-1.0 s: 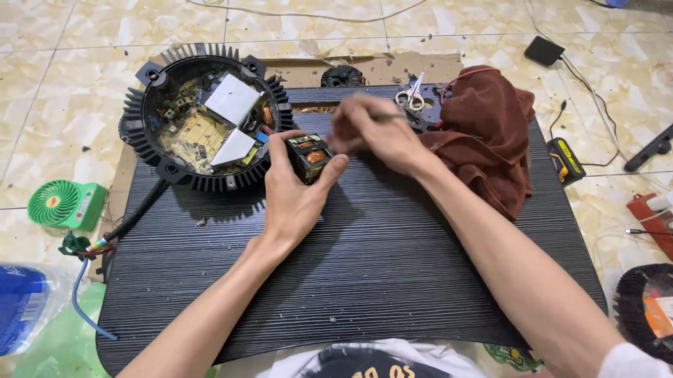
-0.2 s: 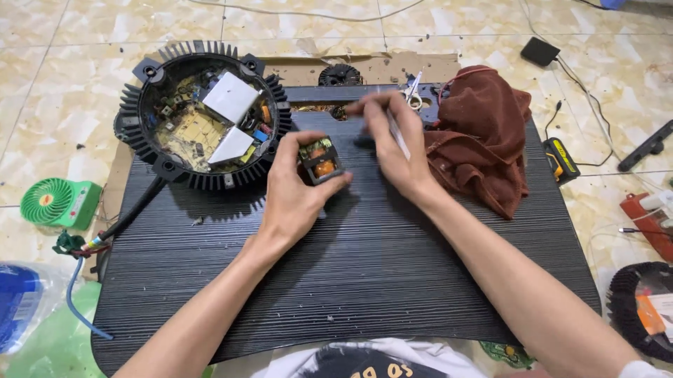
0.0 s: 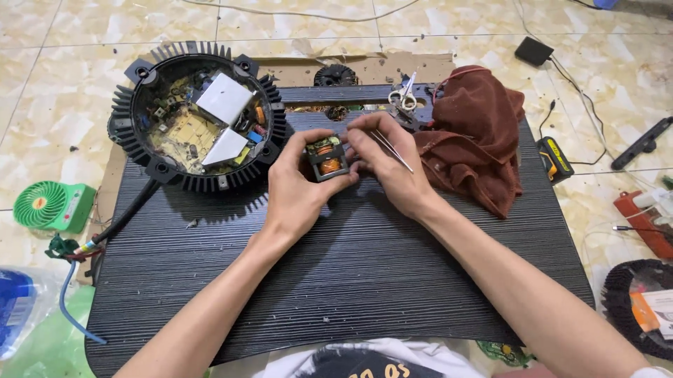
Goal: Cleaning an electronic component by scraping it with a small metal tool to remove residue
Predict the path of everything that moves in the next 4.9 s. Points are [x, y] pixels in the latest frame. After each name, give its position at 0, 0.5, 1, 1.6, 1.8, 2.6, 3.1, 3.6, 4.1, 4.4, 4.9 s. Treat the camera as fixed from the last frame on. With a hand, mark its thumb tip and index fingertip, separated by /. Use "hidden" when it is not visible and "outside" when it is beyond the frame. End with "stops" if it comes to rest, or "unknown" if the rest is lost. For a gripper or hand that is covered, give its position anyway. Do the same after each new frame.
small black transformer with copper coils: [327, 160] [344, 167] [343, 162] [337, 159] [338, 159] [341, 160] stops
metal tweezers: [391, 150] [394, 159] [408, 161] [418, 156] [408, 154] [408, 154] [407, 163] [407, 162] [406, 164] stops
left hand: [357, 180]/[331, 133] [362, 196]/[354, 146] [361, 181]/[337, 138] [351, 179]/[334, 137] [349, 179]/[334, 136] [357, 168]/[336, 134] stops
right hand: [351, 131]/[350, 124] [345, 164]/[350, 132] [368, 126]/[360, 129] [376, 144]/[370, 130] [370, 156]/[376, 143] [369, 157]/[381, 149] [369, 167]/[377, 165] [371, 163]/[380, 163] [368, 164]/[378, 164] [368, 168]/[374, 165] [367, 169]/[375, 169]

